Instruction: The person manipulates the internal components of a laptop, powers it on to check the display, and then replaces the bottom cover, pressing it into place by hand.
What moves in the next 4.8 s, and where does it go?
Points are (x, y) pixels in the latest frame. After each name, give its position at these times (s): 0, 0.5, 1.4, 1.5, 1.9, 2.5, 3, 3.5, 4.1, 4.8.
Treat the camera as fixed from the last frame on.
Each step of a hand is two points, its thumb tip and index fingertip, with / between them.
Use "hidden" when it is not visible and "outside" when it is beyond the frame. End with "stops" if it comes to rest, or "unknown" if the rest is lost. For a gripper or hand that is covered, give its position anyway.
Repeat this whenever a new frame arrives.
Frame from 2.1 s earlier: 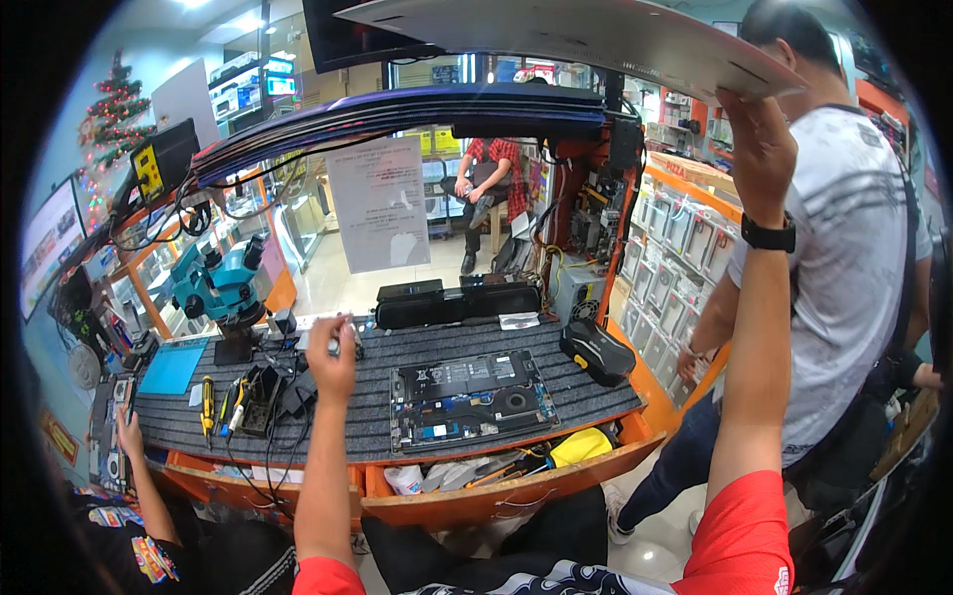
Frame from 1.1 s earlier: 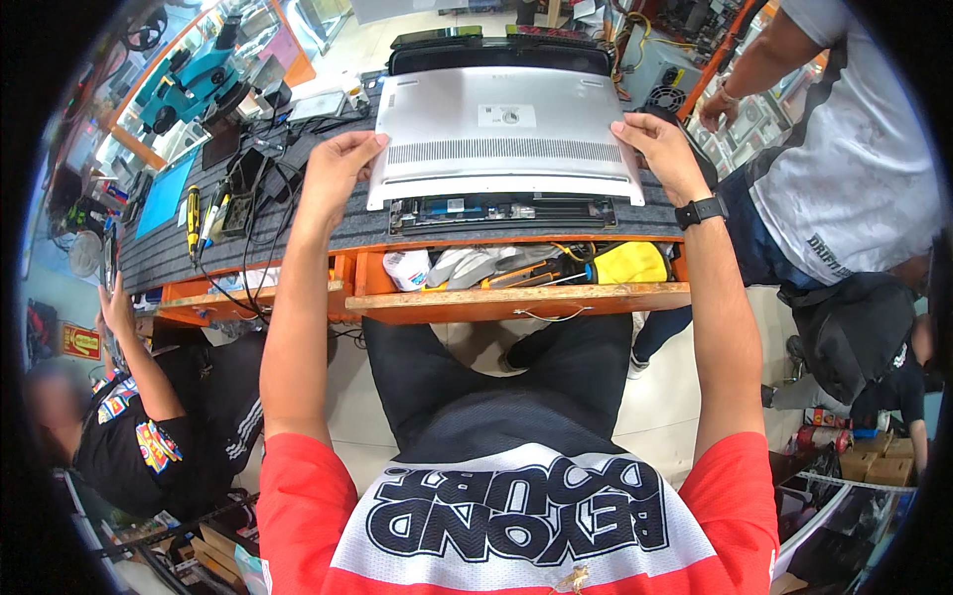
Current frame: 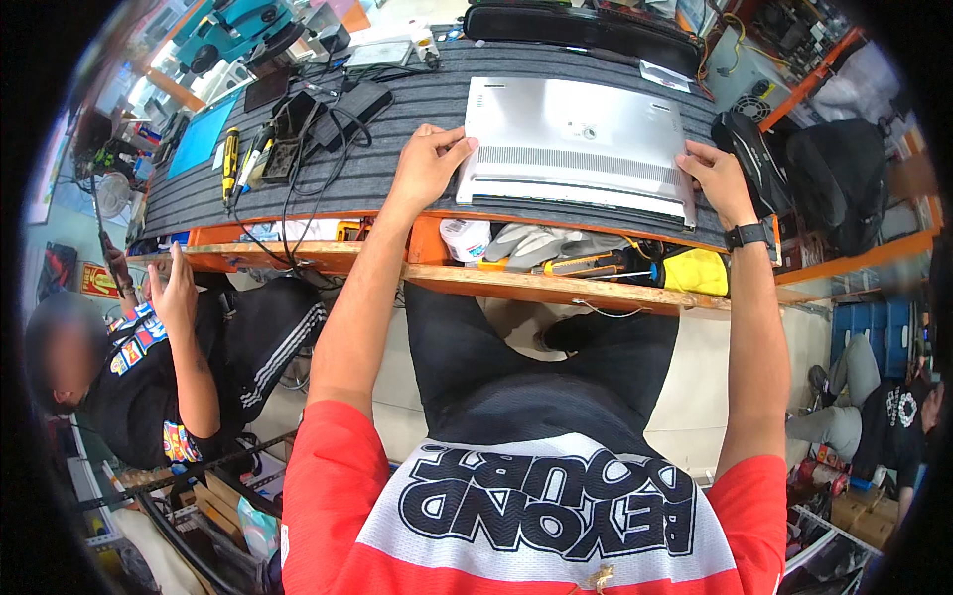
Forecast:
silver laptop bottom cover: (578, 144) (572, 146) (576, 149) (575, 149) (563, 150) (562, 144) (563, 145) (615, 149) stops
left hand: (473, 144)/(465, 132) (465, 145)/(456, 131) (468, 147)/(458, 131) (468, 148)/(458, 131) (468, 152)/(456, 133) (467, 151)/(453, 129) (463, 146)/(452, 125) (668, 352)/(718, 314) (667, 350)/(715, 307) (663, 347)/(713, 304)
right hand: (679, 157)/(682, 145) (672, 162)/(680, 147) (673, 171)/(685, 151) (673, 172)/(685, 151) (672, 179)/(663, 144) (622, 200)/(616, 171) (618, 205)/(610, 175) (600, 216)/(609, 198) stops

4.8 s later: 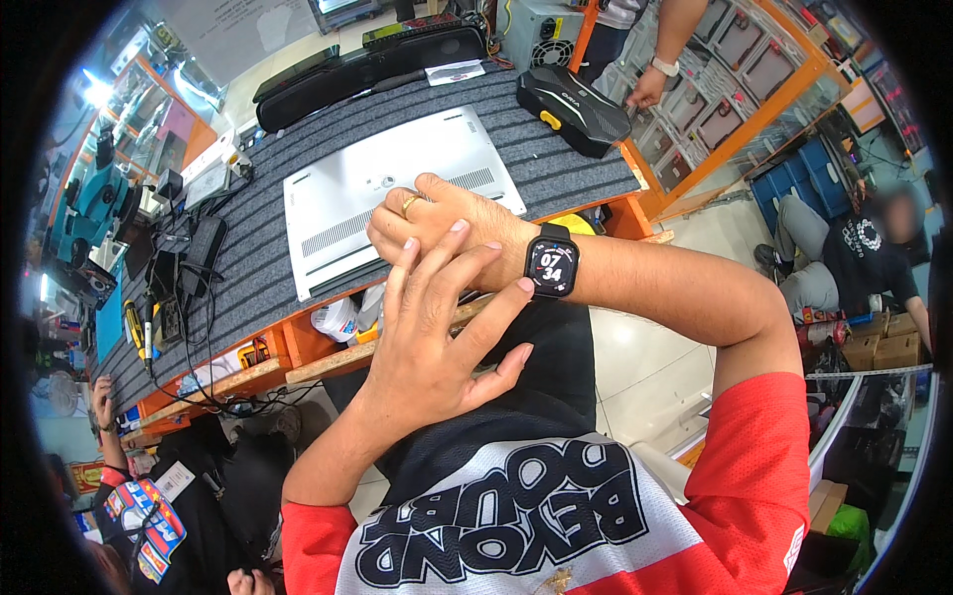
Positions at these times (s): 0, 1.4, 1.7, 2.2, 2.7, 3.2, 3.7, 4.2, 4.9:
left hand: (511, 348)/(525, 288) (357, 177)/(337, 155) (399, 164)/(381, 136) (332, 194)/(300, 170) (314, 259)/(294, 214) (309, 306)/(294, 251) (306, 305)/(304, 287) (310, 299)/(291, 266) (327, 294)/(291, 245)
right hand: (409, 261)/(404, 232) (445, 140)/(449, 114) (418, 153)/(418, 125) (461, 143)/(472, 108) (514, 195)/(504, 152) (526, 210)/(503, 162) (521, 223)/(499, 175) (504, 225)/(498, 186) (495, 231)/(498, 167)

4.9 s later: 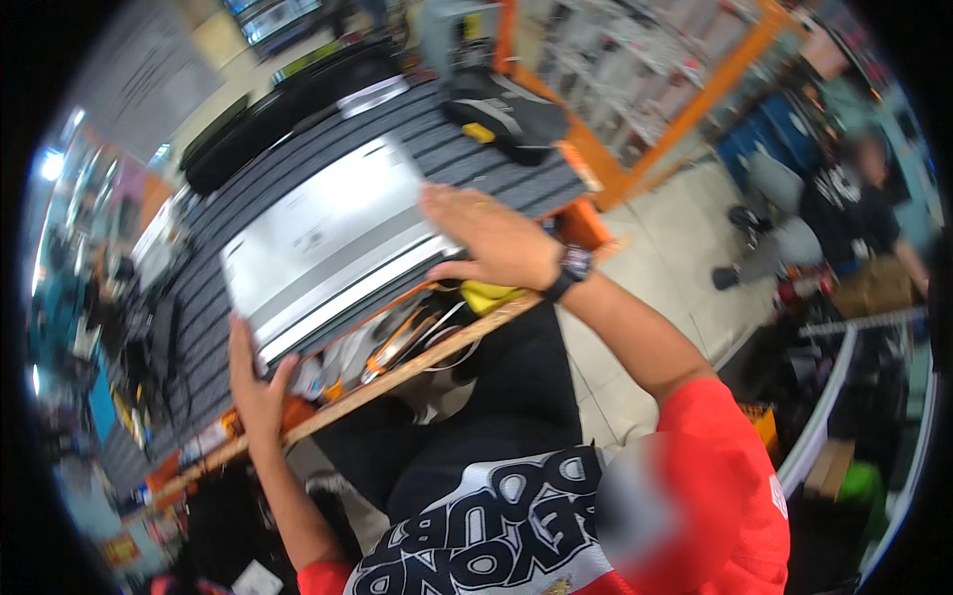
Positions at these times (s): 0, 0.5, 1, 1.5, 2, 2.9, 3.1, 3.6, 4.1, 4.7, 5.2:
silver laptop bottom cover: (331, 250) (329, 248) (338, 240) (336, 246) (335, 243) (341, 234) (340, 237) (336, 242) (341, 237) (335, 242) (327, 251)
left hand: (287, 358)/(242, 316) (283, 277)/(258, 245) (397, 173)/(378, 141) (382, 187)/(347, 156) (323, 213)/(298, 190) (332, 210)/(299, 182) (317, 223)/(286, 195) (339, 204)/(315, 181) (301, 229)/(275, 207) (323, 214)/(297, 189) (279, 242)/(255, 220)
right hand: (438, 271)/(429, 199) (409, 178)/(401, 150) (425, 155)/(402, 137) (415, 163)/(399, 143) (416, 166)/(400, 143) (404, 166)/(396, 138) (391, 166)/(386, 141) (346, 186)/(346, 170) (747, 290)/(873, 210) (341, 188)/(336, 167) (312, 217)/(314, 190)

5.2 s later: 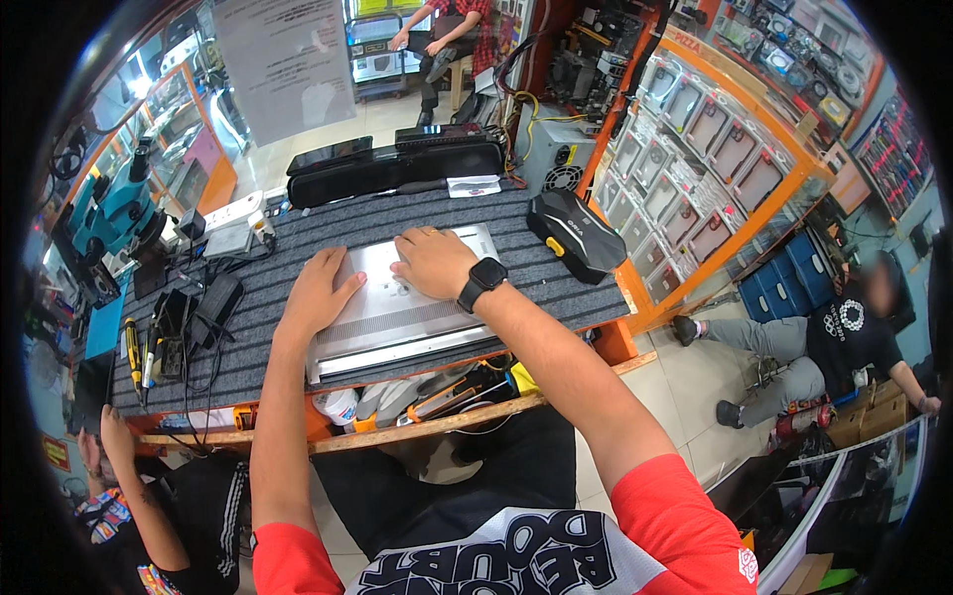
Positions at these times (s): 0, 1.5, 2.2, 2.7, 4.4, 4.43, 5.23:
silver laptop bottom cover: (399, 302) (390, 310) (383, 301) (369, 304) (324, 329) (323, 329) (287, 342)
left hand: (361, 277)/(342, 250) (321, 281)/(318, 263) (328, 318)/(317, 299) (320, 268)/(324, 261) (328, 273)/(327, 254) (329, 274)/(327, 254) (337, 287)/(328, 248)
right hand: (397, 268)/(403, 246) (323, 275)/(324, 264) (320, 279)/(328, 263) (322, 261)/(333, 254) (326, 288)/(333, 241) (326, 288)/(329, 242) (347, 380)/(325, 367)

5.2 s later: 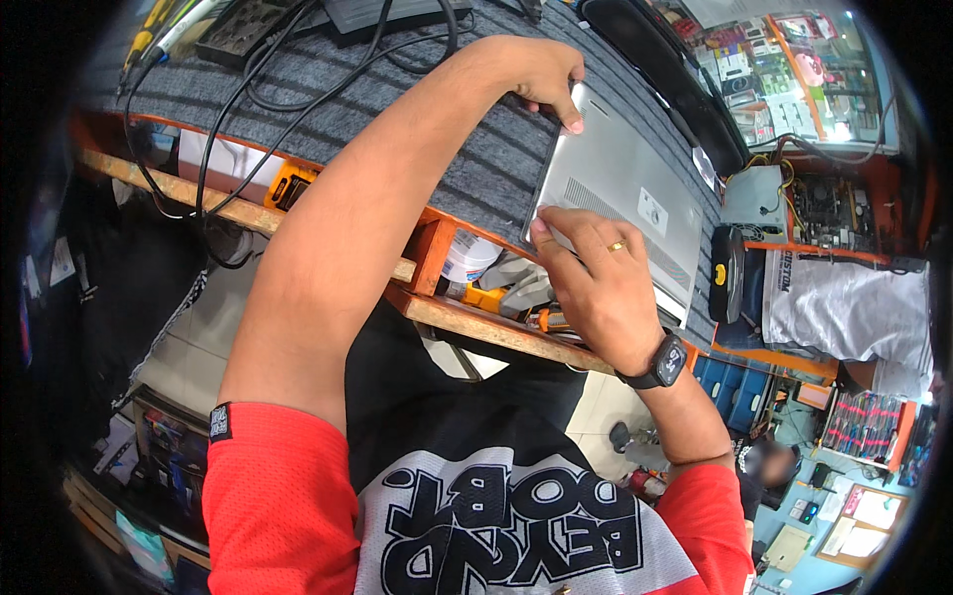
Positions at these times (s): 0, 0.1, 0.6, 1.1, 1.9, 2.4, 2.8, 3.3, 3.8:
silver laptop bottom cover: (628, 205) (635, 209) (658, 226) (651, 230) (641, 220) (624, 209) (634, 218) (650, 226) (640, 215)
left hand: (577, 132)/(572, 76) (574, 131)/(571, 75) (529, 232)/(562, 193) (584, 311)/(623, 280) (559, 194)/(552, 137) (566, 156)/(552, 96) (640, 186)/(636, 138) (683, 227)/(690, 200) (688, 316)/(718, 283)
right hand: (561, 264)/(546, 227) (559, 266)/(543, 228) (656, 320)/(676, 291) (622, 324)/(640, 291) (679, 303)/(697, 278) (685, 263)/(691, 243) (687, 227)/(692, 205) (692, 231)/(696, 209) (704, 285)/(741, 257)

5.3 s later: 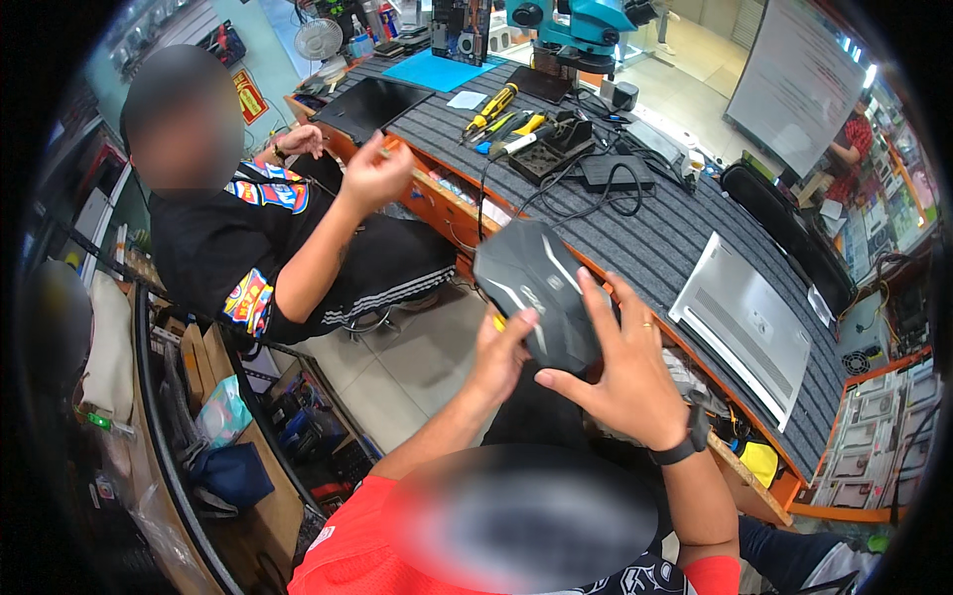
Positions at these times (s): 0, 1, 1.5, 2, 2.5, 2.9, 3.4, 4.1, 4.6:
black tool case with yellow latch: (539, 295) (440, 155) (442, 118) stops
dark precision screwdriver with silver tip: hidden (790, 271) (638, 264) (474, 214) (464, 201) (467, 198) hidden hidden hidden
left hand: (530, 307)/(529, 281) (395, 205)/(423, 202) (646, 262)/(652, 246) (469, 179)/(479, 178) (467, 172)/(475, 173) (468, 173)/(476, 176) (472, 177)/(472, 173) (658, 329)/(675, 307) (722, 404)/(747, 385)
right hand: (560, 374)/(598, 273) (790, 283)/(797, 273) (642, 301)/(645, 279) (688, 324)/(685, 304) (734, 340)/(730, 324) (738, 344)/(734, 326) (748, 352)/(745, 335) (771, 433)/(786, 413) (750, 428)/(763, 401)

